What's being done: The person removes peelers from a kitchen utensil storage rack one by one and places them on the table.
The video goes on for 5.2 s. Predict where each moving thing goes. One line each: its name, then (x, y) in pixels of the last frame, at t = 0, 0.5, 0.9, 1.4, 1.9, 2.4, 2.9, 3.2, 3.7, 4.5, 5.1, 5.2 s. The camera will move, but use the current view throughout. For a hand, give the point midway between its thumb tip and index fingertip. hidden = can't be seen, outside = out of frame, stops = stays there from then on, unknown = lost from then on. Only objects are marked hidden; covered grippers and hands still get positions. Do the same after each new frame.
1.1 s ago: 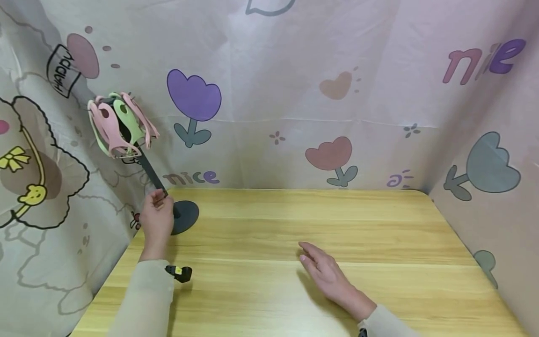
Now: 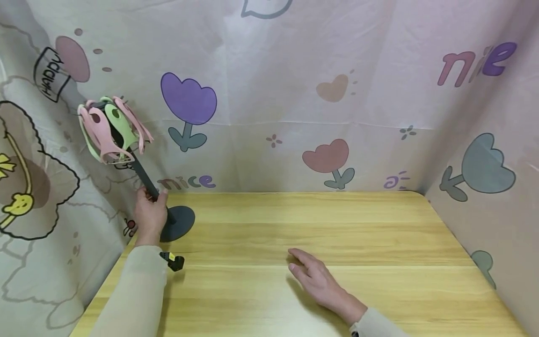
dark gray utensil rack with hanging peelers: (137, 167) (137, 167) (136, 167) (141, 167) (160, 168) (181, 170) (208, 175) (224, 178) (250, 182) (283, 190) (287, 191) (288, 190)
green peeler: hidden hidden hidden hidden (150, 127) (173, 128) (204, 130) (224, 132) (256, 135) (298, 144) (304, 143) (304, 142)
pink peeler: hidden hidden hidden hidden (160, 120) (183, 121) (214, 124) (234, 126) (265, 132) (306, 138) (312, 139) (312, 139)
left hand: (148, 188) (144, 188) (147, 185) (150, 184) (166, 184) (188, 187) (212, 190) (228, 194) (254, 199) (284, 209) (290, 211) (290, 211)

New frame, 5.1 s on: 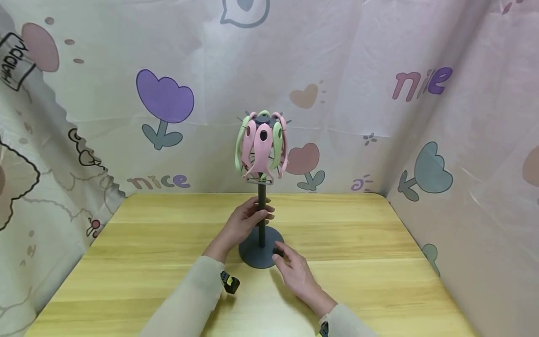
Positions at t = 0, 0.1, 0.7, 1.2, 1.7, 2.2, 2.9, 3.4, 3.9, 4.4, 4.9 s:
right hand: (270, 250) (269, 251) (269, 247) (269, 248) (269, 248) (272, 243) (290, 211) (291, 187) (288, 171) (279, 163) (273, 155)

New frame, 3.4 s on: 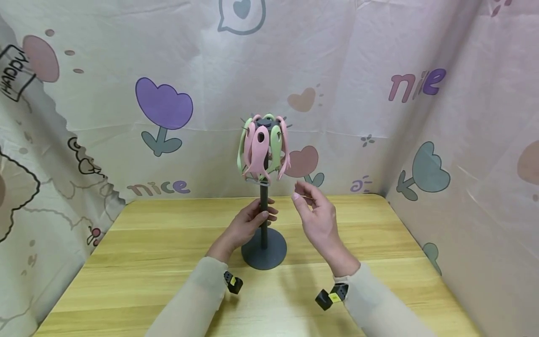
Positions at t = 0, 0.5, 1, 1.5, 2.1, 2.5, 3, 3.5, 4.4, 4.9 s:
green peeler: (276, 146) (276, 146) (276, 146) (276, 146) (276, 146) (276, 147) (278, 147) (282, 149) (287, 149) (286, 151)
right hand: (290, 189) (287, 173) (278, 165) (272, 158) (270, 159) (270, 158) (272, 158) (274, 157) (280, 157) (279, 156)

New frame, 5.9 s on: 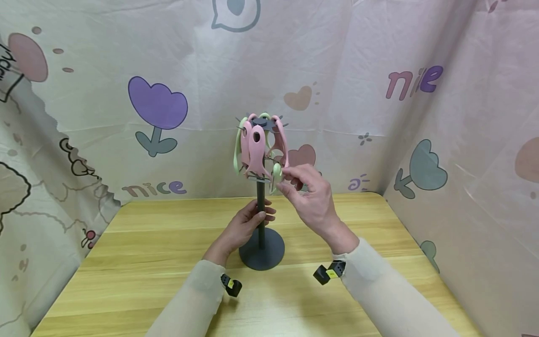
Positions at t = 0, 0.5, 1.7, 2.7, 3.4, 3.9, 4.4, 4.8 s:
green peeler: (276, 175) (287, 188) (309, 198) (296, 219) (293, 226) stops
right hand: (274, 180) (283, 192) (304, 204) (294, 224) (290, 230) stops

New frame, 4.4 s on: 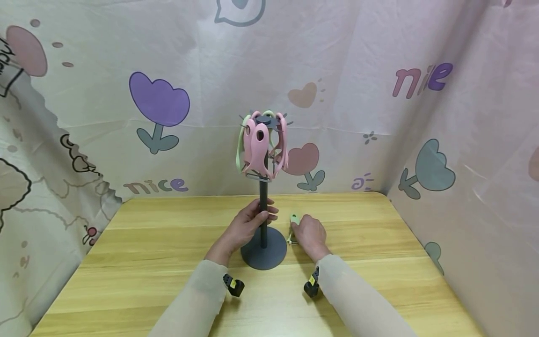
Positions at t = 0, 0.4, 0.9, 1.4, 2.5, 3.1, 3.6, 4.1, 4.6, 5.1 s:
pink peeler: (285, 142) (285, 142) (285, 142) (285, 142) (285, 142) (283, 144) (286, 144) (291, 145) (295, 148) (300, 157)
right hand: (292, 229) (293, 228) (299, 218) (300, 192) (280, 149) (274, 150) (278, 148) (283, 146) (287, 151) (293, 159)

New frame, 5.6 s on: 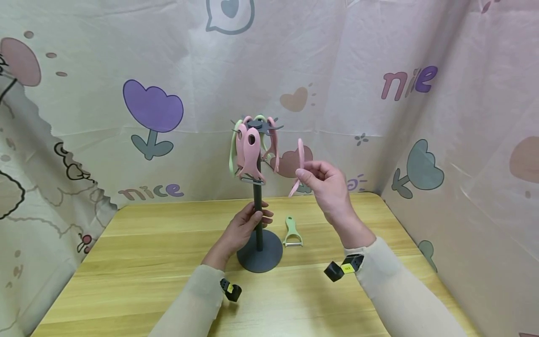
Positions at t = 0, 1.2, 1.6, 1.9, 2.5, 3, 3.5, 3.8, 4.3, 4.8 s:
pink peeler: (302, 166) (312, 186) (312, 196) (313, 202) (312, 213) (312, 219) (312, 224) stops
right hand: (294, 170) (306, 192) (307, 201) (308, 207) (308, 218) (308, 222) (308, 226) (308, 229) (307, 232) (307, 234)

